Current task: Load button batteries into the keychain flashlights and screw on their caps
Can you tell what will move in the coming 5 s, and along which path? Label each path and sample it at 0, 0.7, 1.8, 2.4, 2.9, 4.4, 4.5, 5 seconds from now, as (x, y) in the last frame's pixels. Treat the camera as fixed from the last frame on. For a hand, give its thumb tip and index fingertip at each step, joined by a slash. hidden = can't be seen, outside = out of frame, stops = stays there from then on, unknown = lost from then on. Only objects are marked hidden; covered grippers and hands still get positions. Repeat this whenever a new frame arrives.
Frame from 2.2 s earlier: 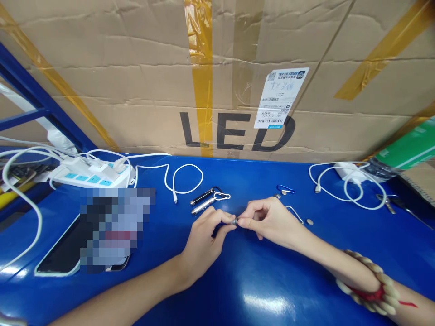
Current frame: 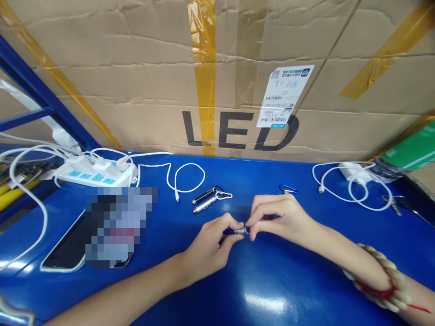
blue keychain flashlight body: (231, 231) (227, 224) (231, 228) (228, 226) (226, 221) (237, 232) stops
small silver flashlight cap: (244, 231) (237, 220) (240, 228) (239, 222) (239, 215) (247, 232) (246, 232) (243, 229)
left hand: (240, 234)/(240, 235) (235, 224)/(243, 213) (237, 230)/(237, 235) (236, 226)/(245, 219) (235, 219)/(242, 221) (241, 234)/(246, 237) (241, 235)/(244, 238) (237, 231)/(242, 235)
right hand: (249, 234)/(249, 231) (234, 225)/(247, 226) (239, 230)/(245, 229) (236, 226)/(250, 229) (243, 224)/(246, 214) (249, 236)/(257, 245) (247, 237)/(256, 244) (245, 232)/(252, 241)

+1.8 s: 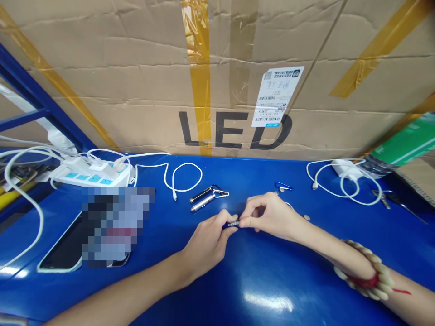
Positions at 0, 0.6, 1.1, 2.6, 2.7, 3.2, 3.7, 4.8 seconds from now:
small silver flashlight cap: (237, 224) (235, 218) (235, 212) (243, 228) (242, 228) (239, 225) (235, 223) (241, 223)
left hand: (234, 226)/(233, 231) (232, 222)/(241, 215) (231, 216)/(238, 218) (238, 230)/(242, 233) (237, 231)/(241, 234) (234, 227)/(238, 231) (235, 225)/(238, 227) (236, 225)/(238, 236)
right hand: (236, 226)/(241, 225) (232, 222)/(246, 225) (239, 220)/(242, 211) (244, 232)/(253, 240) (243, 232)/(252, 239) (240, 227)/(248, 236) (237, 221)/(247, 238) (243, 221)/(248, 224)

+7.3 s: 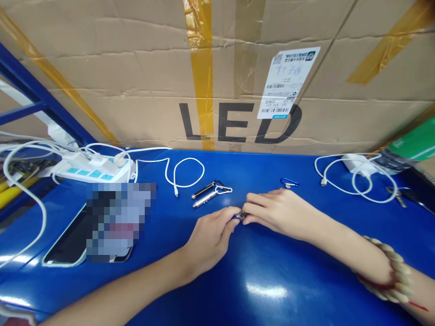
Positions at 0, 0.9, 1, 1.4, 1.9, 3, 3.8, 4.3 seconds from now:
blue keychain flashlight body: (236, 216) (239, 221) (238, 221) (238, 225) (239, 228) (238, 225) (229, 215) (232, 218)
small silver flashlight cap: (242, 216) (246, 220) (245, 221) (245, 224) (245, 226) hidden (237, 211) (241, 218)
left hand: (235, 219)/(240, 226) (238, 222)/(243, 227) (238, 222)/(241, 229) (239, 225)/(241, 233) (238, 227)/(241, 233) (240, 225)/(246, 226) (236, 216)/(238, 224) (238, 219)/(239, 232)
right hand: (243, 220)/(250, 215) (248, 223)/(256, 221) (249, 223)/(256, 223) (248, 222)/(253, 227) (246, 226)/(256, 232) (237, 224)/(255, 241) (242, 215)/(242, 211) (256, 220)/(243, 217)

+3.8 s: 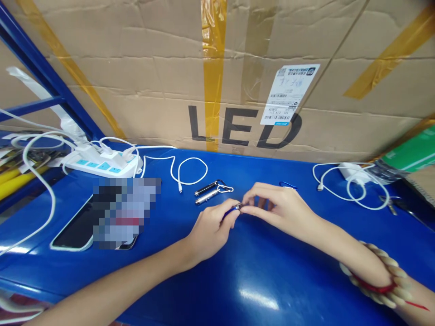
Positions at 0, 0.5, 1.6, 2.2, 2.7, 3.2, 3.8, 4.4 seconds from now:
right hand: (243, 209)/(244, 206) (257, 214)/(245, 210) unknown

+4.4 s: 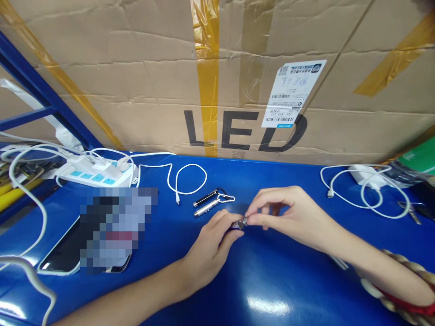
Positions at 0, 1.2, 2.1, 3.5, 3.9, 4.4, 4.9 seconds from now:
blue keychain flashlight body: (235, 225) (229, 225) (237, 230) (233, 225) (230, 218) (231, 218) (234, 217)
small silver flashlight cap: (243, 223) (251, 231) (247, 225) (243, 221) (240, 213) stops
left hand: (240, 228)/(246, 230) (231, 229)/(236, 212) (238, 232)/(247, 226) (238, 228)/(249, 219) (232, 220)/(241, 210) (232, 219)/(241, 215) (234, 218)/(243, 219)
right hand: (246, 220)/(247, 220) (250, 224)/(250, 228) (244, 226)/(251, 225) (243, 220)/(252, 236) (247, 219)/(241, 208) (251, 215)/(244, 215) (252, 215)/(245, 214)

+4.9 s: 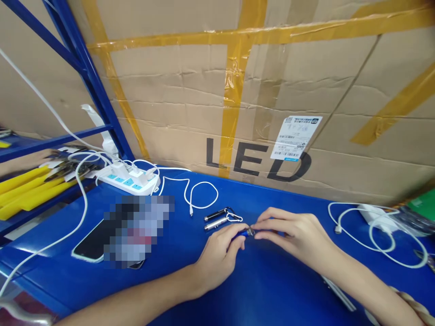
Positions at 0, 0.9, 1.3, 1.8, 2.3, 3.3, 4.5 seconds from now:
blue keychain flashlight body: (243, 233) (244, 241) (244, 243) (247, 238) (243, 237) (249, 250) (240, 234)
small silver flashlight cap: (251, 231) (254, 242) (253, 241) (252, 238) (250, 236) (258, 250) (247, 232)
left hand: (243, 234)/(251, 236) (244, 242)/(253, 242) (243, 242)/(247, 246) (242, 240)/(247, 242) (243, 238)/(254, 231) (249, 254)/(255, 255) (241, 235)/(250, 230)
right hand: (260, 231)/(253, 231) (254, 241)/(256, 244) (251, 241)/(255, 244) (249, 242)/(255, 242) (249, 239)/(256, 242) (266, 243)/(264, 254) (247, 230)/(256, 243)

